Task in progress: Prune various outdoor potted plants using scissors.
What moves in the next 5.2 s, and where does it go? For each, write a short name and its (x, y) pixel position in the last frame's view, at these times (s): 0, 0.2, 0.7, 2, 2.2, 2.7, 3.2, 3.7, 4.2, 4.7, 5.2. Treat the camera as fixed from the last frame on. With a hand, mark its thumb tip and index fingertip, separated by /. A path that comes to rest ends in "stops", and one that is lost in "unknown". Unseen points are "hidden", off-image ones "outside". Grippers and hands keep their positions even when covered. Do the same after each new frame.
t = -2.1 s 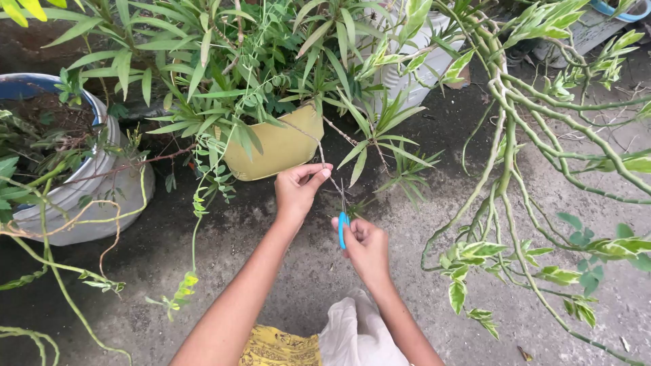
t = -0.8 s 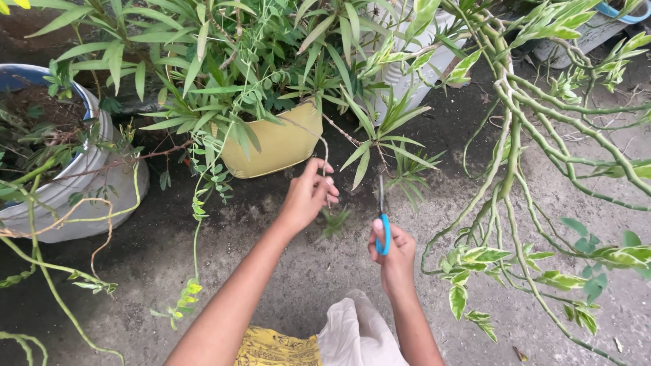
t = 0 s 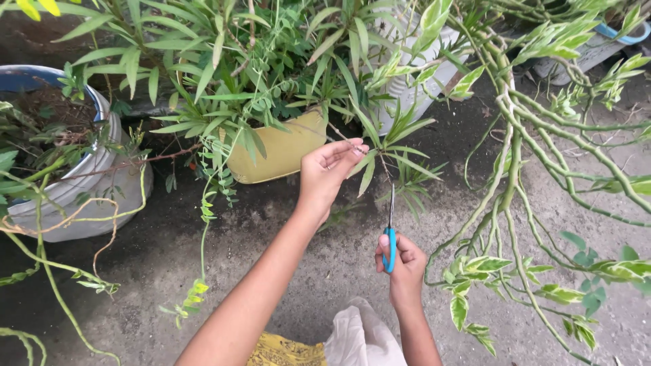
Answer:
blue-handled scissors: (391, 233) (390, 236) (387, 234) (489, 234) (469, 142) (398, 100) outside outside outside (294, 95) (429, 246)
left hand: (353, 151)/(355, 146) (338, 143)/(342, 139) (326, 156)/(326, 168) outside outside outside outside outside outside (199, 56)/(216, 90) (113, 206)/(138, 214)
right hand: (384, 239)/(380, 251) (383, 241)/(379, 253) (380, 240)/(377, 251) (453, 251)/(447, 234) (434, 167)/(441, 206) (354, 126)/(381, 186) outside/(302, 30) outside outside/(313, 32) (261, 148)/(375, 166) (410, 275)/(427, 301)

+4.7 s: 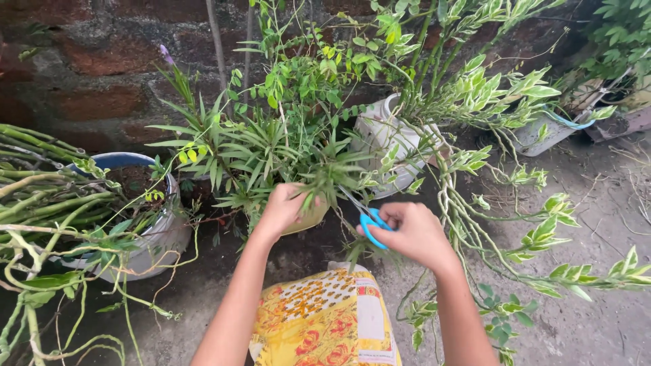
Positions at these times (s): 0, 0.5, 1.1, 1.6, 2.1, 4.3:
blue-handled scissors: (367, 218) (404, 258) (405, 270) (410, 262) (408, 274) outside
left hand: (313, 192)/(316, 203) (275, 252)/(283, 256) (201, 348)/(208, 338) (170, 312)/(162, 298) (211, 331)/(206, 326) unknown
right hand: (363, 231)/(387, 233) (399, 267)/(405, 277) (400, 279)/(403, 287) (403, 272)/(400, 275) (398, 280)/(399, 262) outside

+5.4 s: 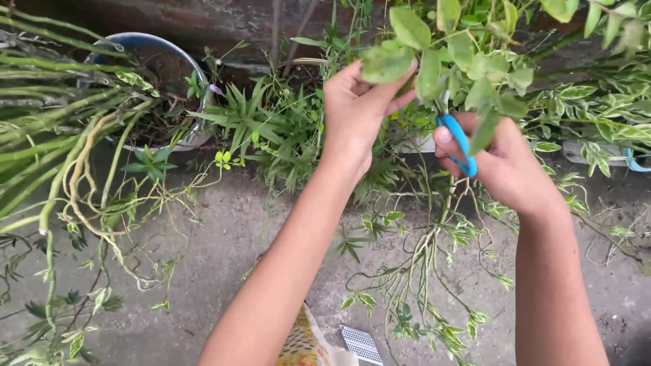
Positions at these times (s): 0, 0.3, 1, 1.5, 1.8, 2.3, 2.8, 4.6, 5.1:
blue-handled scissors: (450, 128) (455, 125) (452, 152) (445, 246) (446, 267) (438, 293) (430, 295) hidden (372, 227)
small green leaf cutting: hidden hidden (385, 108) (371, 170) hidden hidden hidden hidden hidden
left hand: (403, 72)/(405, 58) (399, 77)/(396, 54) (378, 112)/(374, 91) (343, 159)/(365, 150) (359, 216)/(361, 203) (311, 232)/(316, 226) (313, 231)/(305, 214) unknown
right hand: (440, 133)/(446, 154) (446, 134)/(456, 151) (445, 171)/(465, 191) (439, 258)/(440, 272) (441, 279)/(439, 292) (428, 297)/(430, 309) (422, 300)/(422, 312) unknown

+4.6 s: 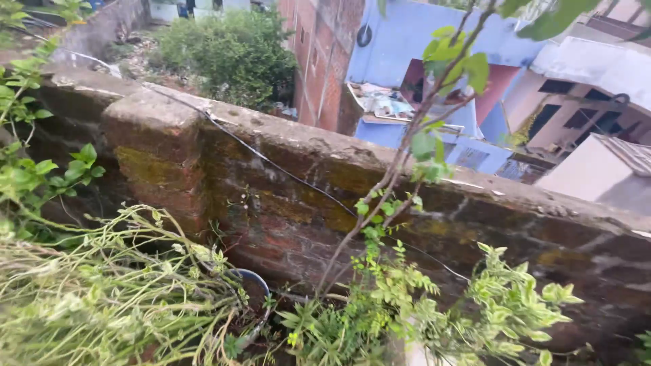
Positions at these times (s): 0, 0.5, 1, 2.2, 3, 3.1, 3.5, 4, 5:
blue-handled scissors: hidden outside (510, 344) hidden (510, 217) (495, 213) (533, 180) (521, 175) (549, 164)

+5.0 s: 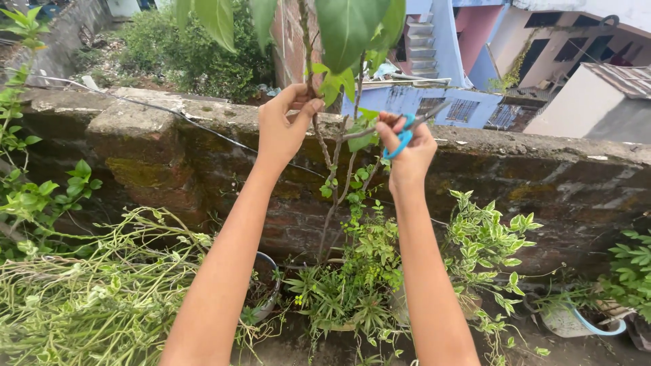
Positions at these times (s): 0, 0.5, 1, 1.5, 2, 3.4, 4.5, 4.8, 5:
blue-handled scissors: (407, 130) (404, 153) (430, 68) outside (478, 46) (461, 157) (497, 117) (483, 138) (460, 150)
left hand: (318, 103)/(312, 91) (298, 123)/(295, 105) (301, 146)/(308, 135) (319, 115)/(314, 97) (365, 107)/(332, 76) (433, 107)/(407, 91) (489, 69)/(487, 42) (456, 90)/(446, 76) (418, 107)/(420, 82)
right hand: (380, 127)/(394, 129) (381, 147)/(395, 150) (408, 63)/(420, 63) outside (455, 41)/(476, 13) (437, 163)/(428, 149) (520, 102)/(502, 152) (461, 132)/(463, 143) (440, 135)/(465, 142)

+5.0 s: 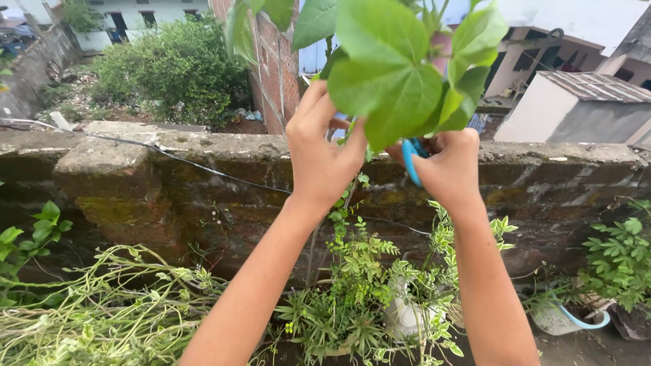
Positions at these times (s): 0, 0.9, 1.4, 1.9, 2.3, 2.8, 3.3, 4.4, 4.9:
blue-handled scissors: (412, 155) (417, 189) (401, 194) (400, 163) (420, 111) (432, 135) (439, 104) (493, 153) (468, 292)
short twig piece: hidden hidden hidden hidden hidden hidden (392, 94) (201, 305) hidden
left hand: (362, 117)/(360, 94) (353, 148)/(357, 130) (351, 156)/(357, 146) (329, 148)/(343, 147) (357, 163)/(360, 142) (373, 150)/(377, 133) (392, 108)/(396, 101) (189, 325)/(185, 314) unknown
right hand: (392, 141)/(416, 146) (382, 172)/(377, 157) (374, 177)/(378, 163) (386, 176)/(399, 156) (399, 129)/(406, 107) (402, 113)/(398, 96) (433, 78)/(421, 68) (468, 139)/(473, 144) (447, 293)/(450, 292)

